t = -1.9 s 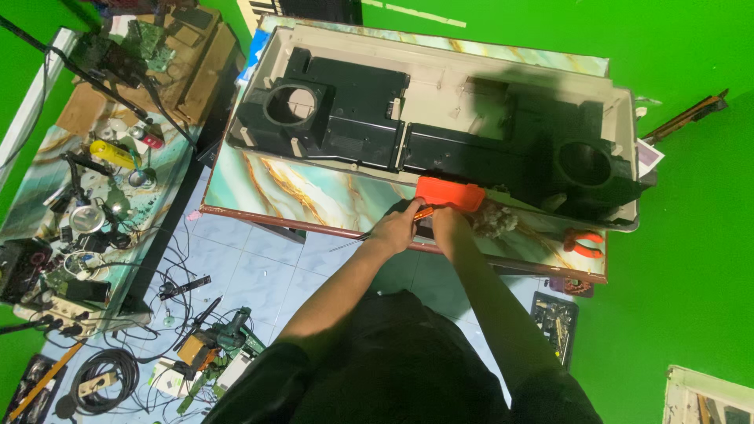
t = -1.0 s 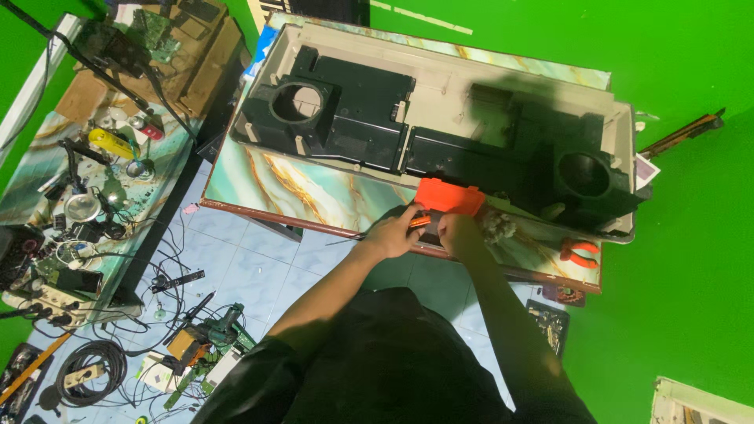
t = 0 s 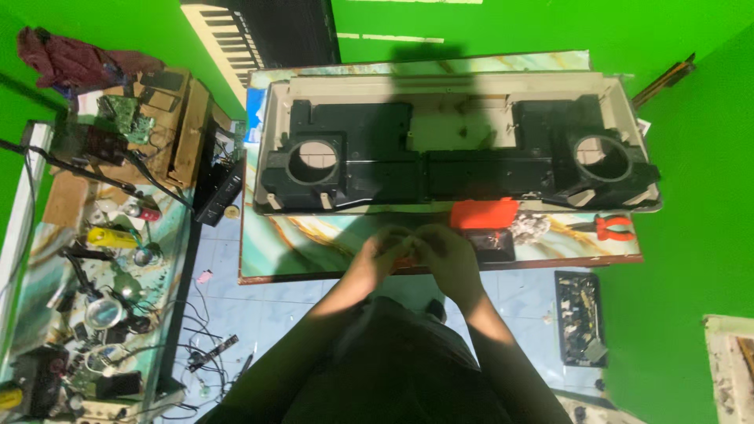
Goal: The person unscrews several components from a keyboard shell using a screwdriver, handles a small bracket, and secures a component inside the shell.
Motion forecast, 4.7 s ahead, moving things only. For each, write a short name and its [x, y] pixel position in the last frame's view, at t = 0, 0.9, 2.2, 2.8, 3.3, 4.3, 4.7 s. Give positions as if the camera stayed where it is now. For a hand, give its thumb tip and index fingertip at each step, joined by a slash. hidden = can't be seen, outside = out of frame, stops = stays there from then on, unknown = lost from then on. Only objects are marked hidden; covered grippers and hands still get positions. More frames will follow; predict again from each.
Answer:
orange-handled screwdriver: [401, 260] [348, 241] [430, 136] [453, 104] [453, 104] [460, 106] [463, 107]
left hand: [407, 242]/[413, 236] [341, 222]/[349, 222] [384, 130]/[385, 126] [398, 113]/[396, 113] [403, 111]/[404, 110] [402, 118]/[402, 119] [403, 120]/[391, 107]
right hand: [418, 244]/[416, 238] [339, 237]/[345, 231] [434, 138]/[433, 130] [461, 105]/[460, 101] [460, 105]/[458, 100] [470, 102]/[466, 103] [477, 104]/[473, 106]

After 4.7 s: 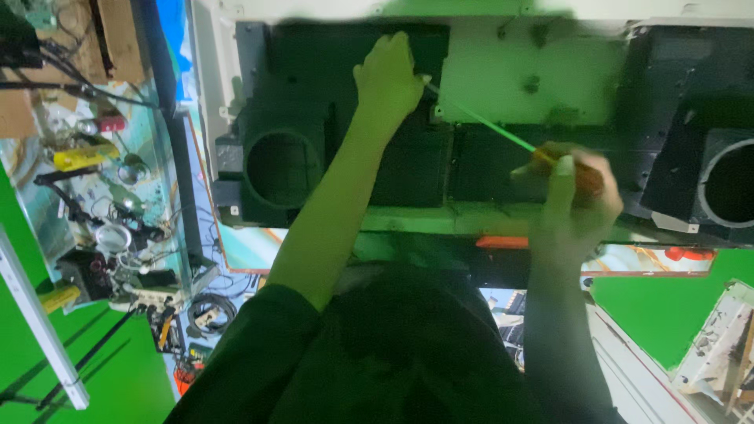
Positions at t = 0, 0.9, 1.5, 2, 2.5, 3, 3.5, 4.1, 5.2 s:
orange-handled screwdriver: [536, 152] [493, 137] [482, 133] [488, 120] [482, 119] [484, 116] [475, 115] [471, 114] [481, 110]
left hand: [426, 75]/[407, 49] [415, 73]/[405, 65] stops
right hand: [565, 160]/[555, 153] [503, 145]/[503, 136] [490, 142]/[493, 130] [493, 120]/[499, 116] [491, 118]/[495, 112] [496, 123]/[503, 111] [483, 121]/[489, 112] [475, 119]/[483, 107] [485, 106]/[494, 100]

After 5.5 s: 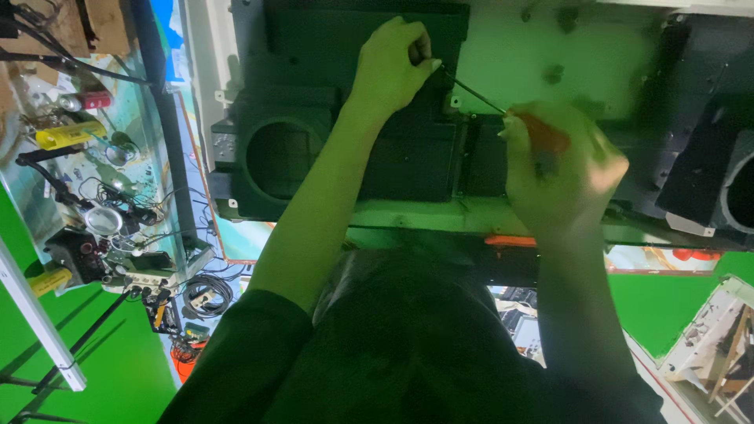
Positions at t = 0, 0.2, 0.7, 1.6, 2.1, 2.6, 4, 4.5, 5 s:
orange-handled screwdriver: [511, 115] [513, 118] [515, 128] [510, 109] [509, 122] [523, 125] [541, 146] [531, 133] [503, 62]
left hand: [437, 62]/[420, 55] [435, 64]/[420, 56] [433, 61]/[418, 54] [435, 62]/[420, 56] [435, 62]/[422, 56] [436, 63]/[419, 57] [435, 61]/[423, 57] [435, 62]/[423, 57] [454, 80]/[457, 56]
right hand: [518, 120]/[531, 115] [517, 122]/[530, 118] [517, 134]/[536, 127] [513, 116]/[524, 106] [510, 127]/[525, 119] [531, 136]/[540, 127] [551, 161]/[555, 151] [542, 146]/[558, 135] [516, 76]/[530, 65]

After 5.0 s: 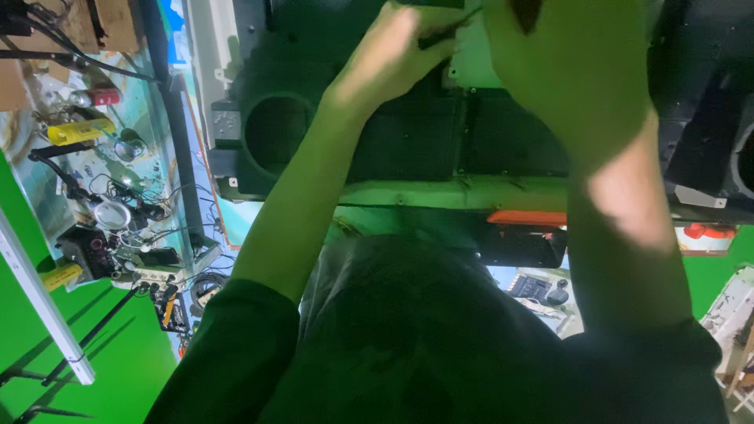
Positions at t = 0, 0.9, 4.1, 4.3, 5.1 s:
left hand: [450, 47]/[453, 22] [455, 40]/[455, 24] [471, 45]/[478, 33] [479, 47]/[486, 31] [453, 57]/[461, 35]
right hand: [508, 21]/[522, 8] [497, 25]/[504, 29] unknown

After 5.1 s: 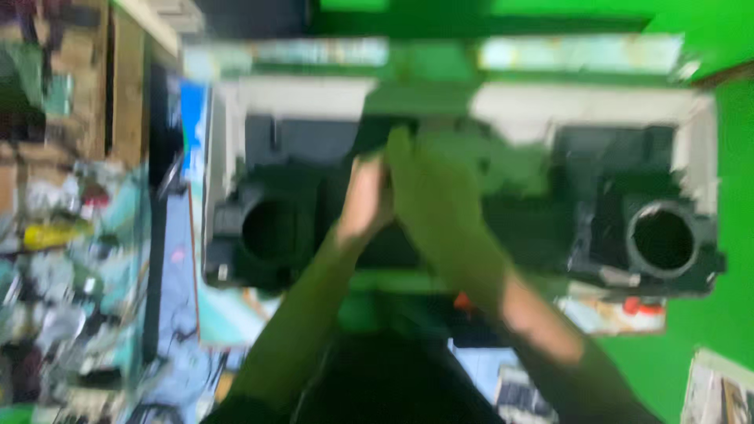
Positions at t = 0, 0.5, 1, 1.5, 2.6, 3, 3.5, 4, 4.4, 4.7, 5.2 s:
orange-handled screwdriver: hidden hidden hidden hidden hidden [389, 167] [305, 310] [280, 414] outside outside [480, 405]
left hand: [409, 171]/[413, 158] [414, 166]/[423, 153] [423, 166]/[428, 145] [415, 174]/[426, 160] [417, 176]/[429, 158] [397, 177]/[405, 159] [329, 313]/[329, 325] [299, 416]/[306, 421] outside outside [502, 410]/[492, 400]
right hand: [408, 174]/[403, 135] [417, 169]/[412, 145] [430, 172]/[429, 131] [425, 189]/[422, 153] [418, 166]/[428, 134] [418, 189]/[431, 160] [462, 340]/[458, 322] outside/[438, 419] outside outside outside

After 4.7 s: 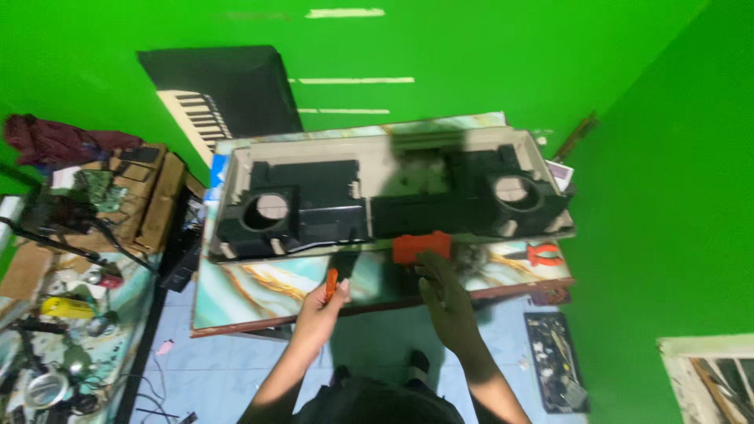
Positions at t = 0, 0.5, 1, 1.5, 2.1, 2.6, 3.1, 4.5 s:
orange-handled screwdriver: [330, 289] [402, 273] [403, 277] [403, 280] [404, 280] [403, 277] [403, 284] [283, 314]
left hand: [346, 283]/[347, 298] [416, 271]/[412, 275] [410, 280]/[397, 277] [402, 285]/[392, 277] [401, 285]/[393, 279] [401, 283]/[393, 279] [398, 276]/[407, 283] [284, 302]/[291, 288]
right hand: [423, 283]/[427, 254] [479, 269]/[474, 255] [447, 284]/[445, 285] [433, 278]/[431, 277] [435, 281]/[432, 283] [436, 284]/[432, 285] [433, 282]/[428, 274] [273, 316]/[273, 304]

